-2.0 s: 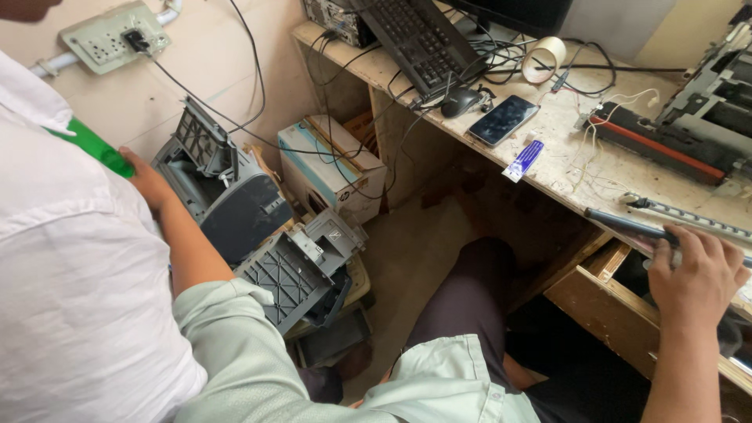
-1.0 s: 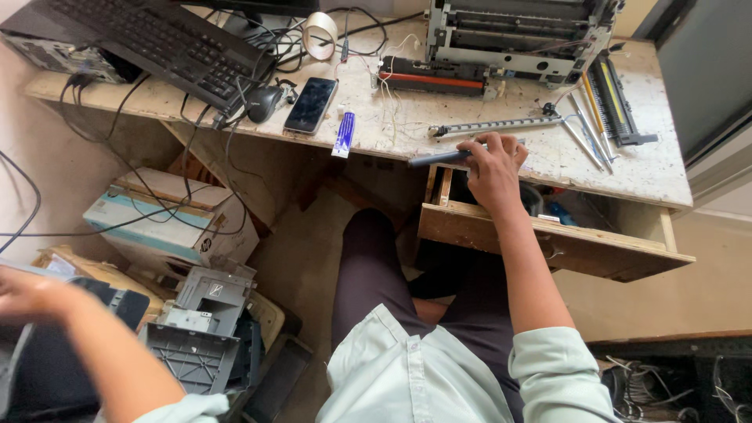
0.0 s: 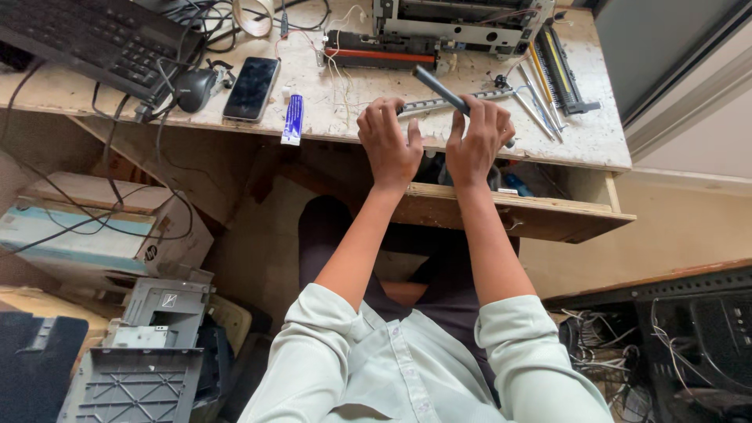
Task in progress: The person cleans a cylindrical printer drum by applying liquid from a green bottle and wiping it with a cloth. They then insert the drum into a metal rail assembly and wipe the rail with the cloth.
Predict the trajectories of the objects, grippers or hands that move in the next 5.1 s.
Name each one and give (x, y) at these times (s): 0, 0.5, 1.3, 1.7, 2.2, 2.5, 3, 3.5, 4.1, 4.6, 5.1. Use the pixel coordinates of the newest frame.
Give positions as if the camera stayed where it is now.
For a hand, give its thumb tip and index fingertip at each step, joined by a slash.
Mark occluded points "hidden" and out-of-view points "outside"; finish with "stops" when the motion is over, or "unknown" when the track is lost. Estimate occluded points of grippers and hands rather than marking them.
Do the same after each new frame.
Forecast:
grey cylindrical drum tube: (463, 106) (421, 146) (478, 121) (515, 169) (535, 182) (517, 134) (515, 67) (552, 64) (548, 52) (606, 109) (593, 109)
left hand: (414, 124)/(399, 104) (420, 127)/(409, 105) (437, 135)/(431, 129) (437, 137)/(430, 134) (438, 138)/(431, 134) (437, 137)/(430, 134) (437, 138)/(430, 133) (437, 137)/(429, 130) (419, 123)/(416, 116) (398, 123)/(387, 96) (405, 118)/(395, 106)
right hand: (455, 112)/(460, 99) (412, 145)/(418, 129) (464, 119)/(471, 106) (486, 156)/(504, 131) (503, 165)/(526, 140) (490, 124)/(503, 101) (495, 84)/(500, 75) (517, 91)/(517, 90) (522, 101)/(521, 95) (571, 116)/(544, 114) (556, 115)/(532, 116)

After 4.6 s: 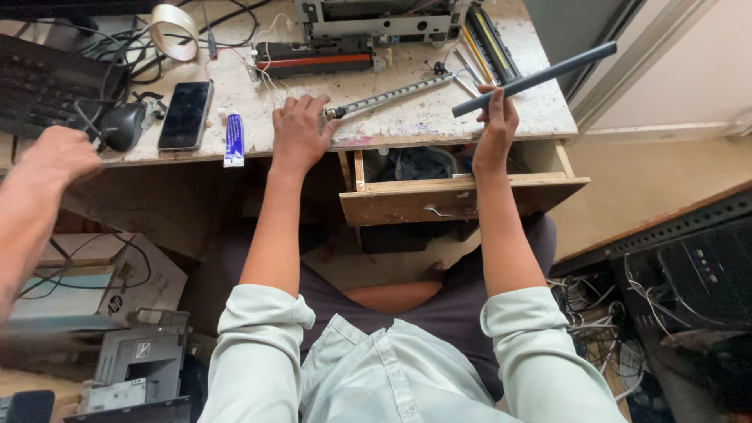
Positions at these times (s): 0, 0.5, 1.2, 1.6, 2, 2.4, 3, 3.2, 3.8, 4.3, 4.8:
grey cylindrical drum tube: (532, 80) (520, 82) (476, 61) (459, 73) (454, 71) (456, 68) (466, 72) (462, 73) (448, 76) (443, 83) (440, 83)
ribbed grey rail with wires: (389, 95) (393, 97) (281, 12) outside outside outside outside (216, 6) (304, 50) (292, 36) (294, 38)
left hand: (341, 125)/(325, 100) (347, 119)/(334, 109) (231, 78)/(238, 80) outside outside (182, 6)/(202, 14) (266, 4)/outside (211, 38)/(226, 46) (222, 153)/(219, 151) (213, 155)/(212, 153) (214, 160)/(211, 154)
right hand: (501, 92)/(478, 93) (487, 93)/(467, 98) (470, 98)/(479, 83) (461, 102)/(467, 90) (458, 100)/(462, 91) (458, 101)/(463, 92) (464, 99)/(464, 93) (463, 101)/(465, 93) (453, 103)/(458, 94) (450, 108)/(454, 97) (447, 108)/(452, 97)

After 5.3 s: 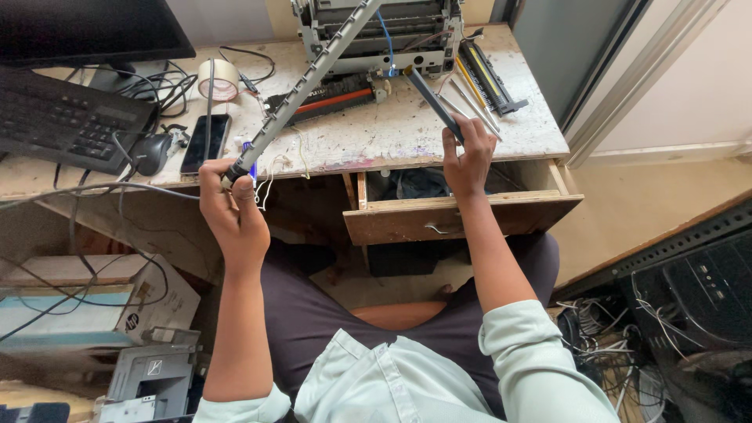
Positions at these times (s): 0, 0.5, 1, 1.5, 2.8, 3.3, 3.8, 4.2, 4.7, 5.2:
grey cylindrical drum tube: (437, 107) (439, 107) (442, 104) (443, 104) (456, 106) (459, 105) (450, 120) (461, 129) (458, 140) (456, 142)
ribbed grey rail with wires: (313, 78) (301, 76) (304, 79) (310, 84) (356, 93) (359, 127) (330, 161) (325, 173) (319, 171) (318, 174)
left hand: (243, 178)/(242, 173) (238, 175)/(236, 172) (240, 176)/(238, 173) (235, 183)/(233, 178) (285, 169)/(280, 166) (276, 188)/(274, 182) (242, 197)/(244, 191) (237, 196)/(242, 195) (234, 190)/(239, 191) (241, 192)/(241, 193)
right hand: (446, 128)/(449, 117) (449, 128)/(453, 116) (451, 126)/(455, 115) (452, 124)/(456, 114) (456, 128)/(458, 118) (459, 126)/(462, 118) (456, 127)/(457, 116) (463, 128)/(462, 122) (462, 126)/(458, 134) (464, 131)/(458, 137)

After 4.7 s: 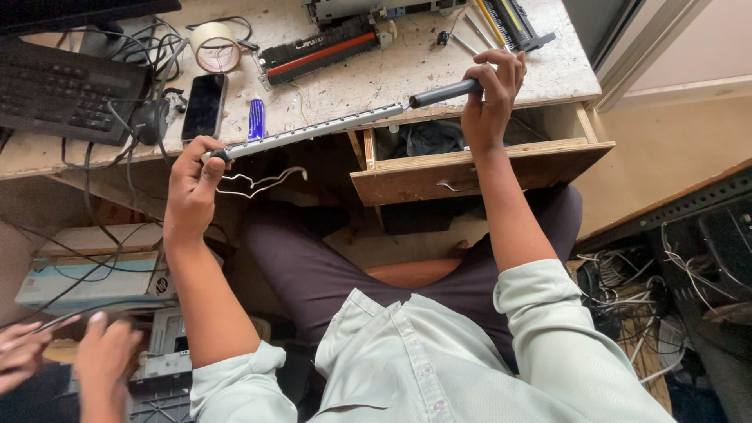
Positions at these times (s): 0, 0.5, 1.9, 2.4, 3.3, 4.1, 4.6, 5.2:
grey cylindrical drum tube: (465, 87) (464, 89) (459, 92) (456, 96) (451, 99) stops
ribbed grey rail with wires: (310, 132) (310, 136) (311, 135) (312, 137) (341, 130) (420, 109) (440, 103) (442, 103)
left hand: (217, 159)/(226, 159) (226, 161)/(229, 161) (230, 161)/(232, 163) (232, 163)/(230, 159) (260, 158)/(252, 153) (357, 144)/(340, 129) (386, 141)/(374, 117) (392, 135)/(377, 122)
right hand: (470, 70)/(466, 80) (473, 76)/(465, 83) (462, 78)/(456, 89) (459, 83)/(453, 92) (458, 88)/(449, 94) (462, 89)/(449, 98) stops

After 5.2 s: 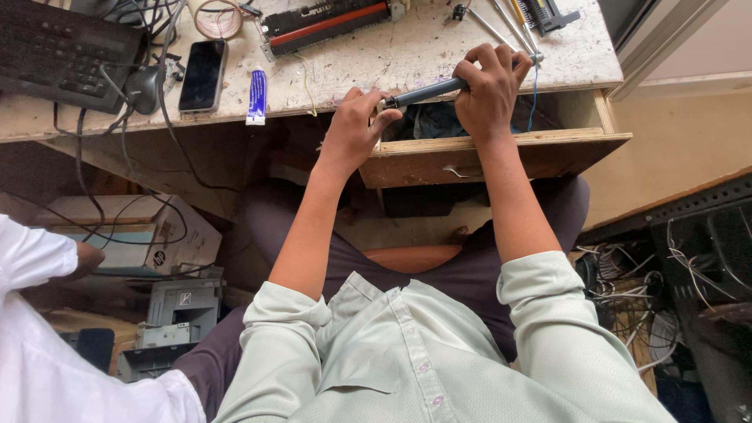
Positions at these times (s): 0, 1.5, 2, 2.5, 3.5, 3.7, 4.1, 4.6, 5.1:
grey cylindrical drum tube: (461, 82) (450, 70) (450, 70) (445, 66) stops
ribbed grey rail with wires: (456, 83) (448, 70) (447, 70) (443, 66) stops
small black plastic end cap: (459, 13) (459, 13) (459, 13) (459, 13) (467, 49) (464, 55) (458, 74) (457, 81) (456, 87)
left hand: (401, 116)/(386, 102) (377, 47)/(375, 72) (372, 45)/(373, 74) (367, 54)/(364, 52) (380, 80)/(378, 79) (436, 129)/(418, 129) (439, 115)/(435, 115) (439, 133)/(422, 125) (437, 132)/(430, 127)
right hand: (475, 76)/(458, 81) (386, 89)/(379, 61) (393, 90)/(395, 62) (406, 67)/(420, 42) (463, 58)/(498, 20) (463, 65)/(498, 28) (459, 80)/(485, 45) (458, 90)/(480, 55) (458, 93)/(473, 57)

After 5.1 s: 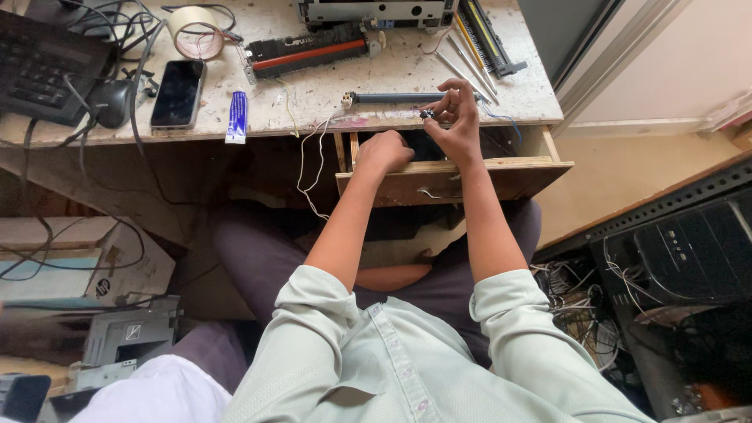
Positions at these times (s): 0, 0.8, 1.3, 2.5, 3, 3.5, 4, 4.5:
small black plastic end cap: (427, 114) (422, 115) (415, 115) (408, 123) stops
dark blue-grey cloth: (421, 147) (415, 135) (415, 131) (403, 144) (395, 146) stops
left hand: (408, 154)/(401, 150) (396, 117)/(386, 101) (394, 121)/(397, 99) (401, 125)/(394, 109) stops
right hand: (429, 119)/(441, 89) (426, 119)/(444, 88) (417, 127)/(434, 94) (410, 133)/(425, 107) (406, 138)/(409, 122) (409, 131)/(429, 108) (416, 124)/(439, 100) (413, 132)/(433, 109)

